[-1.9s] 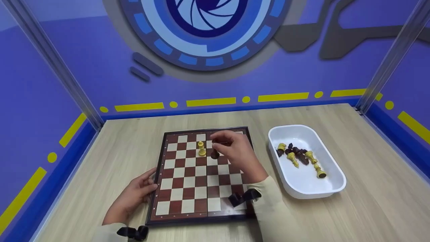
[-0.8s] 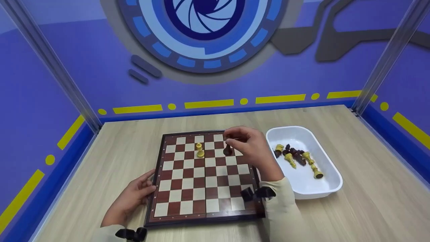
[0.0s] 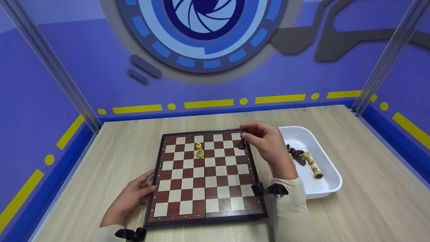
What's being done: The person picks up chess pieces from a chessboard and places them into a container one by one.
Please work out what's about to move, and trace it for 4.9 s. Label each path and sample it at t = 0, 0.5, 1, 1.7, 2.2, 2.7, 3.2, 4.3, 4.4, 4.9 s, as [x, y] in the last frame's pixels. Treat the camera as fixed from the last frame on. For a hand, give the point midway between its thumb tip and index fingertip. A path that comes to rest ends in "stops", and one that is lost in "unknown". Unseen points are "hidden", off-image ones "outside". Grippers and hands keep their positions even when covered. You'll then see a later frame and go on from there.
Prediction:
dark brown chess piece: [243, 142] [250, 139] [257, 137] [268, 134] [274, 134] [279, 133] [282, 133] [290, 135] [290, 135] [280, 152]
right hand: [243, 133] [251, 131] [259, 129] [272, 126] [278, 125] [284, 125] [287, 126] [295, 128] stops

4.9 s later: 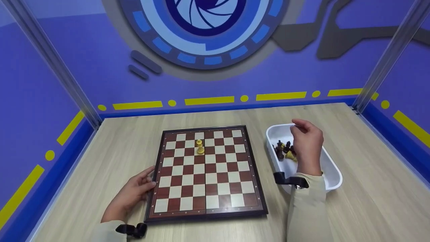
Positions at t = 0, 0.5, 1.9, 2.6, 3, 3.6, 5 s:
right hand: [295, 125] [290, 125] [266, 124] [253, 126] [245, 127] [234, 132] [216, 145]

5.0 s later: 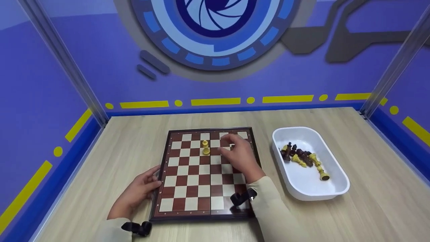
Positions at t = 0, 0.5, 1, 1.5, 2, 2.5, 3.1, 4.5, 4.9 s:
cream chess queen: [206, 148] [206, 148] [206, 148] [206, 148] [206, 148] [205, 147] [207, 146] [216, 152] [219, 152]
right hand: [222, 146] [214, 147] [210, 147] [207, 146] [206, 145] [207, 143] [208, 143] [216, 151] [219, 151]

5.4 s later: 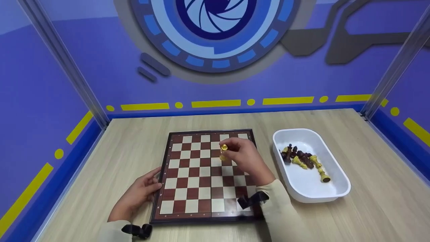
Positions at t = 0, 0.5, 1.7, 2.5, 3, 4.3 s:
cream chess queen: [223, 153] [228, 151] [242, 145] [254, 141] [261, 140] [274, 138]
right hand: [224, 152] [227, 151] [242, 143] [254, 139] [261, 136] [275, 135]

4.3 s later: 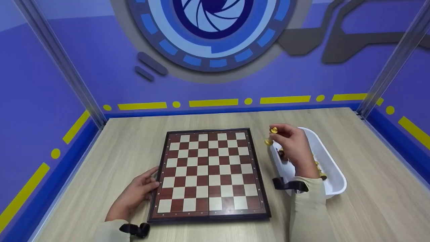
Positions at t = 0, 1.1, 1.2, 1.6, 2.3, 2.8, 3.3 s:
cream chess queen: [271, 136] [281, 136] [281, 135] [283, 135] [288, 135] [289, 162] [289, 162]
right hand: [272, 133] [281, 132] [282, 132] [284, 132] [289, 132] [291, 131] unknown

